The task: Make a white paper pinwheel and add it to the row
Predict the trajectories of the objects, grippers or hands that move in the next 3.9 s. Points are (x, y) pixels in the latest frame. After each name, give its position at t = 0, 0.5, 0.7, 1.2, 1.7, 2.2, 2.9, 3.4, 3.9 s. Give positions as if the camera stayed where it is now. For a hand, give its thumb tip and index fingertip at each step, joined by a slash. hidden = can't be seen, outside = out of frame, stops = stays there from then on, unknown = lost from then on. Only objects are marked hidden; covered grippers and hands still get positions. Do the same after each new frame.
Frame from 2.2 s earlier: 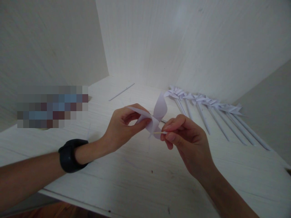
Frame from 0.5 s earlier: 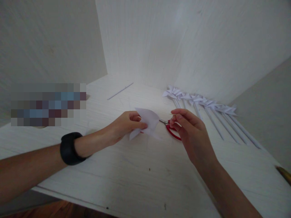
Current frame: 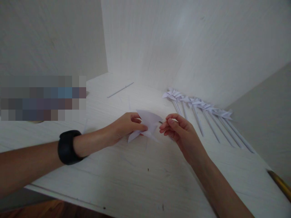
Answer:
white paper pinwheel head: (147, 125) (150, 130) (152, 137) (152, 146) (154, 149) (153, 150) stops
wooden toothpick: (171, 126) (169, 126) (168, 126) (173, 129) (175, 135) (175, 138) (173, 137) (172, 133) (169, 134)
left hand: (148, 129)/(153, 123) (150, 135)/(157, 129) (152, 141)/(161, 135) (152, 147)/(161, 143) (152, 151)/(159, 149) (155, 154)/(159, 150) (157, 156)/(156, 149) stops
right hand: (168, 118)/(166, 120) (168, 118)/(167, 124) (168, 120)/(168, 127) (175, 123)/(175, 128) (176, 130)/(176, 135) (180, 128)/(180, 136) (175, 129)/(173, 134) (173, 126)/(171, 131) (170, 128)/(170, 130)

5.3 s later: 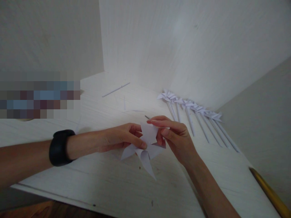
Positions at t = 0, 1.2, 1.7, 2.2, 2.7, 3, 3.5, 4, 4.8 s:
white paper pinwheel head: (146, 144) (141, 124) stops
wooden toothpick: (160, 128) hidden hidden (157, 124) (154, 123) (150, 126) hidden hidden (151, 127)
left hand: (150, 149)/(156, 143) (143, 127)/(144, 122) (142, 129)/(142, 127) (142, 129)/(145, 126) (141, 127)/(142, 124) (141, 127)/(143, 124) (142, 127)/(142, 127) (141, 127)/(143, 125) (139, 128)/(144, 124)
right hand: (161, 130)/(154, 123) (156, 126)/(148, 114) (152, 128)/(146, 126) (161, 122)/(154, 114) (156, 125)/(156, 118) (153, 128)/(147, 117) (151, 130)/(140, 127) (163, 120)/(154, 119) (155, 128)/(146, 118)

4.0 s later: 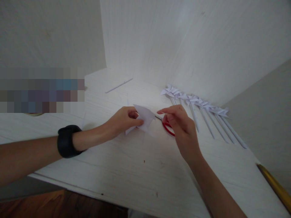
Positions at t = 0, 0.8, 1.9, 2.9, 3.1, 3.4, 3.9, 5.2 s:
white paper pinwheel head: (143, 120) (143, 120) (143, 120) (148, 108) (148, 108) (148, 110) (147, 111) (150, 118)
wooden toothpick: hidden (155, 122) (155, 122) (162, 127) (161, 129) (159, 129) (158, 130) (149, 127)
left hand: (144, 123)/(147, 120) (143, 123)/(147, 119) (143, 124)/(146, 121) (143, 109)/(146, 107) (143, 109)/(145, 107) (142, 111)/(145, 109) (145, 111)/(146, 111) (145, 121)/(150, 123)
right hand: (167, 115)/(158, 113) (159, 123)/(150, 113) (159, 124)/(151, 120) (165, 130)/(155, 123) (164, 132)/(157, 125) (162, 130)/(157, 126) (159, 130)/(158, 128) (146, 128)/(148, 131)

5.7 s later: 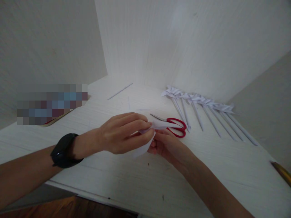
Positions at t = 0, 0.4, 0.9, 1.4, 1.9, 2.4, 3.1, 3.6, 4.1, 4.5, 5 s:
white paper pinwheel head: (151, 128) (147, 119) (147, 121) (147, 122) (152, 124) (158, 132) (152, 125) (147, 117) (149, 114) (146, 117) (146, 125)
wooden toothpick: (157, 130) (163, 129) (161, 136) (157, 136) (151, 133) hidden hidden hidden hidden hidden hidden
left hand: (147, 134)/(152, 136) (145, 129)/(147, 118) (140, 130)/(148, 120) (140, 128)/(150, 119) (142, 133)/(153, 135) (148, 147)/(153, 147) (147, 128)/(156, 129) (144, 130)/(147, 118) (144, 115)/(146, 114) (145, 120)/(149, 117) (146, 130)/(154, 125)
right hand: (146, 133)/(149, 137) (161, 129)/(155, 123) (163, 137)/(157, 134) (159, 137)/(155, 135) (151, 134)/(151, 140) (148, 133)/(146, 141) (145, 128)/(144, 136) (149, 129)/(149, 129) (154, 122)/(155, 128) (159, 120)/(152, 123) (156, 123)/(153, 123)

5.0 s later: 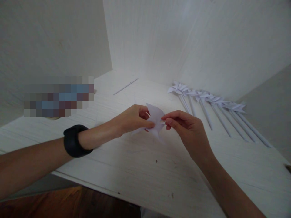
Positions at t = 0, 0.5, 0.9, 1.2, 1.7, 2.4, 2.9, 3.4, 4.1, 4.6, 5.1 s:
left hand: (155, 127)/(162, 121) (155, 128)/(160, 125) (157, 129)/(161, 124) (158, 129)/(163, 122) (155, 130)/(165, 122) (155, 130)/(166, 122) (155, 129)/(167, 121) (158, 126)/(166, 118) (160, 125)/(164, 118) (162, 126)/(165, 117) (159, 126)/(162, 118)
right hand: (165, 119)/(163, 120) (162, 122)/(163, 124) (163, 123)/(164, 126) (164, 123)/(164, 126) (164, 123)/(165, 126) (164, 121)/(165, 125) (165, 119)/(165, 123) (165, 119)/(165, 122) (165, 120)/(164, 124) stops

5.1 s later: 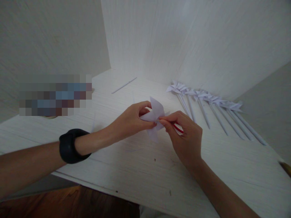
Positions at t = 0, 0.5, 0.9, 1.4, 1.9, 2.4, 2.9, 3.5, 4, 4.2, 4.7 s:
white paper pinwheel head: (156, 118) (156, 117) (157, 118) (158, 115) (157, 116) (156, 118) (157, 119) (155, 120) (156, 129) stops
left hand: (157, 125)/(160, 117) (155, 126)/(155, 120) (156, 126)/(155, 117) (155, 124)/(154, 116) (153, 121)/(152, 117) (151, 122)/(152, 119) (151, 123)/(153, 119) (156, 127)/(157, 118) (154, 133)/(156, 123) (155, 133)/(157, 124) (157, 132)/(159, 124)
right hand: (162, 120)/(162, 124) (163, 119)/(162, 123) (162, 121)/(162, 123) (155, 125)/(160, 122) (153, 127)/(160, 113) (152, 128)/(160, 117) (152, 128)/(160, 119) (158, 122)/(162, 119) (161, 119)/(163, 121) (160, 121)/(162, 124) (160, 121)/(162, 124)

